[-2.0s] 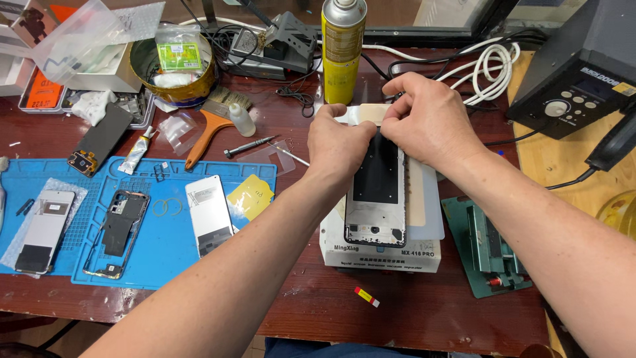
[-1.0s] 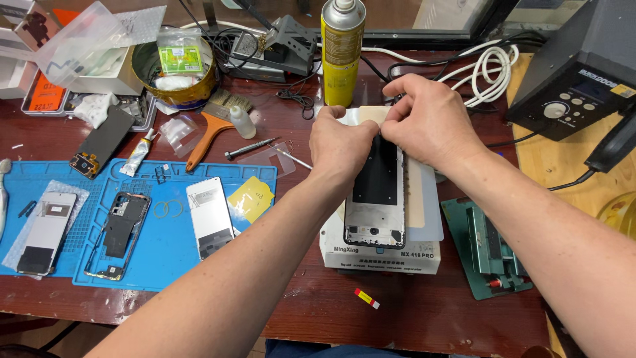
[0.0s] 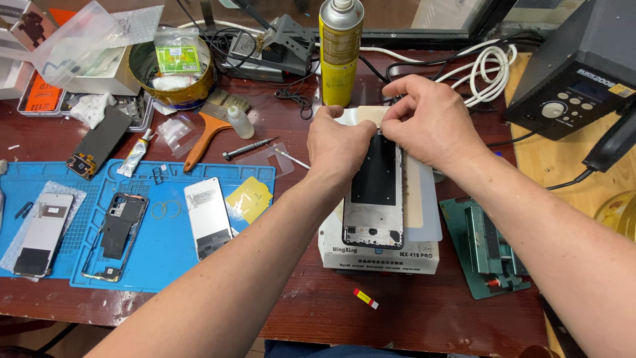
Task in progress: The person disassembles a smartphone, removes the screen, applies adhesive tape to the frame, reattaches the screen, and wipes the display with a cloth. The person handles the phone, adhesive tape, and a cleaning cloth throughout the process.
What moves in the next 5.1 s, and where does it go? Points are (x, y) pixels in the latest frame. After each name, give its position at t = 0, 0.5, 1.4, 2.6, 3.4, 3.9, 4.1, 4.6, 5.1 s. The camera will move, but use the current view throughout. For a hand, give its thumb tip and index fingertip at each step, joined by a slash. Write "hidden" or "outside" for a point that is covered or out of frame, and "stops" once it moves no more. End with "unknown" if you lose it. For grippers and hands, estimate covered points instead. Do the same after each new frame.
black phone screen with silver backing: (209, 218) (209, 218) (209, 218) (176, 231) (171, 183) (302, 198) (296, 184) (275, 148) (314, 167)
left hand: (369, 127)/(337, 111) (359, 120)/(334, 109) (295, 125)/(295, 119) (222, 214)/(167, 177) (244, 124)/(271, 122) (363, 150)/(339, 155) (379, 145)/(365, 148) (312, 205)/(322, 199) (314, 167)/(328, 190)
right hand: (390, 123)/(388, 96) (390, 124)/(388, 97) (423, 95)/(423, 75) (221, 217)/(228, 206) (363, 161)/(358, 151) (348, 186)/(391, 131) (344, 184)/(389, 129) (381, 134)/(418, 81) (366, 157)/(430, 104)

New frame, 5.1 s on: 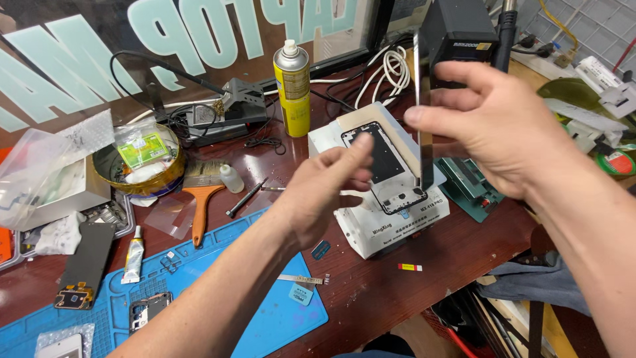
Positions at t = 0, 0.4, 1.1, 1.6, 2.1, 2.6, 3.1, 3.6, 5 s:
black phone screen with silver backing: (423, 104) (389, 145) (381, 149) (376, 150) (374, 152) (371, 155) stops
left hand: (364, 144)/(367, 167) (342, 177)/(353, 166) (350, 167)/(359, 163) (352, 170)/(361, 162) (352, 164)/(360, 161) (339, 158)/(340, 135) (338, 148)/(347, 129) (338, 145)/(350, 132) (353, 149)/(348, 135)
right hand: (412, 111)/(421, 69) (375, 164)/(403, 108) (372, 169)/(398, 117) (369, 172)/(395, 118) (368, 175)/(393, 124) (369, 176)/(389, 129) (367, 179)/(387, 144) (367, 179)/(387, 153) (364, 182)/(383, 160)

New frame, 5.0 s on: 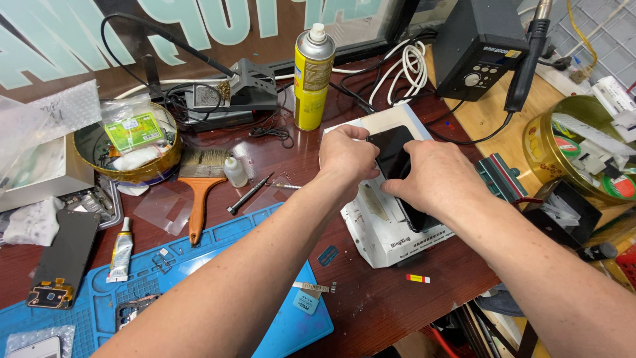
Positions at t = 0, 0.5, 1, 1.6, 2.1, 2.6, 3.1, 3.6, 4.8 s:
black phone screen with silver backing: (397, 168) (400, 179) (406, 175) (404, 175) (403, 176) (408, 172) (414, 152) (451, 154) (481, 131)
left hand: (374, 153)/(368, 137) (373, 153)/(367, 140) (377, 151)/(361, 137) (373, 152)/(363, 141) (373, 153)/(361, 138) (409, 201)/(392, 200) (410, 176)/(393, 163) (457, 120)/(463, 107) (489, 60)/(486, 83)
right hand: (387, 191)/(407, 169) (402, 170)/(408, 153) (442, 193)/(450, 208) (441, 205)/(442, 204) (438, 206)/(440, 208) (442, 201)/(446, 200) (452, 195)/(442, 193) (510, 94)/(485, 81) (531, 48)/(526, 25)

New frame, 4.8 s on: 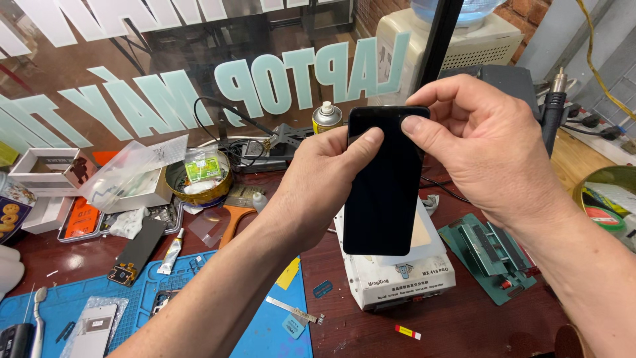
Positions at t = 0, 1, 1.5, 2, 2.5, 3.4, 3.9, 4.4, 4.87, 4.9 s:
black phone screen with silver backing: (384, 181) (368, 145) (377, 156) (376, 152) (380, 148) hidden hidden hidden hidden hidden
left hand: (375, 132)/(393, 148) (345, 100)/(362, 116) (370, 169)/(373, 172) (374, 162)/(376, 171) (371, 164)/(372, 170) (367, 178)/(366, 163) (369, 179)/(368, 159) (367, 181)/(365, 161) (369, 182)/(370, 162) (369, 183)/(370, 163)
right hand: (409, 125)/(409, 111) (388, 171)/(381, 172) (397, 166)/(395, 175) (394, 163)/(391, 173) (414, 148)/(395, 165) (434, 164)/(434, 172) (432, 186)/(419, 184) (419, 188)/(408, 182) (418, 191)/(409, 187) (418, 192)/(408, 188)

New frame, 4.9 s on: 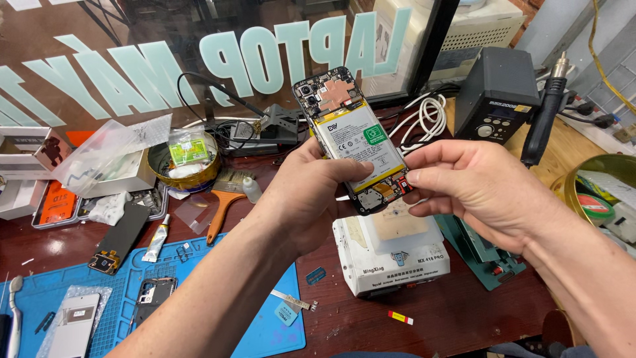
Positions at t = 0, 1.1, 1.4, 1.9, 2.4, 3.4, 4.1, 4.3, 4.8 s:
black phone screen with silver backing: hidden hidden hidden hidden hidden hidden (415, 161) (404, 166) (380, 171)
phone chassis with battery: (353, 140) (374, 153) (388, 162) (391, 171) (391, 182) (388, 131) hidden hidden hidden
left hand: (367, 164)/(368, 144) (381, 156)/(393, 149) (396, 164)/(405, 160) (398, 173)/(406, 170) (396, 179)/(402, 175) (392, 154)/(383, 158) (380, 122)/(371, 99) (369, 124)/(366, 106) (370, 124)/(367, 110)
right hand: (416, 174)/(406, 170) (417, 128)/(401, 109) (407, 126)/(397, 92) (405, 132)/(395, 112) (402, 141)/(390, 127) (408, 169)/(413, 161) (433, 142)/(416, 140) (417, 148)/(403, 147) (396, 158)/(380, 151)

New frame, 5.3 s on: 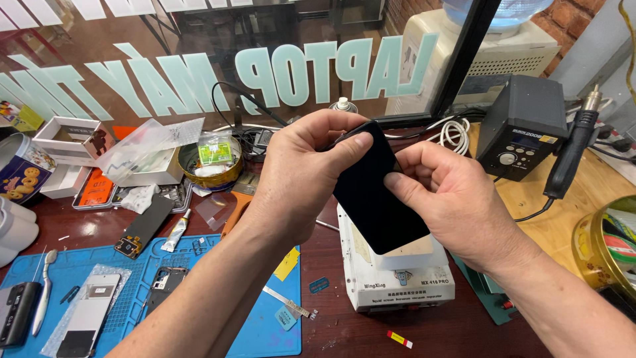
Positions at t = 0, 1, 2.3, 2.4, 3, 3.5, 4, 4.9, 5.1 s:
black phone screen with silver backing: (376, 189) (377, 196) (382, 176) (380, 176) (386, 173) (387, 184) (347, 188) (300, 153) (299, 150)
small grey cleaning cloth: hidden hidden hidden hidden hidden hidden (437, 205) (353, 110) (346, 104)
left hand: (367, 137)/(371, 127) (361, 135)/(372, 126) (371, 173)/(373, 170) (370, 173)/(373, 171) (378, 178)/(376, 171) (373, 164)/(391, 172) (346, 183)/(354, 178) (297, 147)/(310, 150) (293, 142)/(306, 147)
right hand: (391, 179)/(381, 171) (388, 176)/(379, 171) (398, 178)/(391, 187) (397, 178)/(390, 187) (410, 180)/(399, 180) (413, 194)/(399, 192) (435, 207)/(441, 197) (352, 111)/(354, 94) (348, 103)/(348, 96)

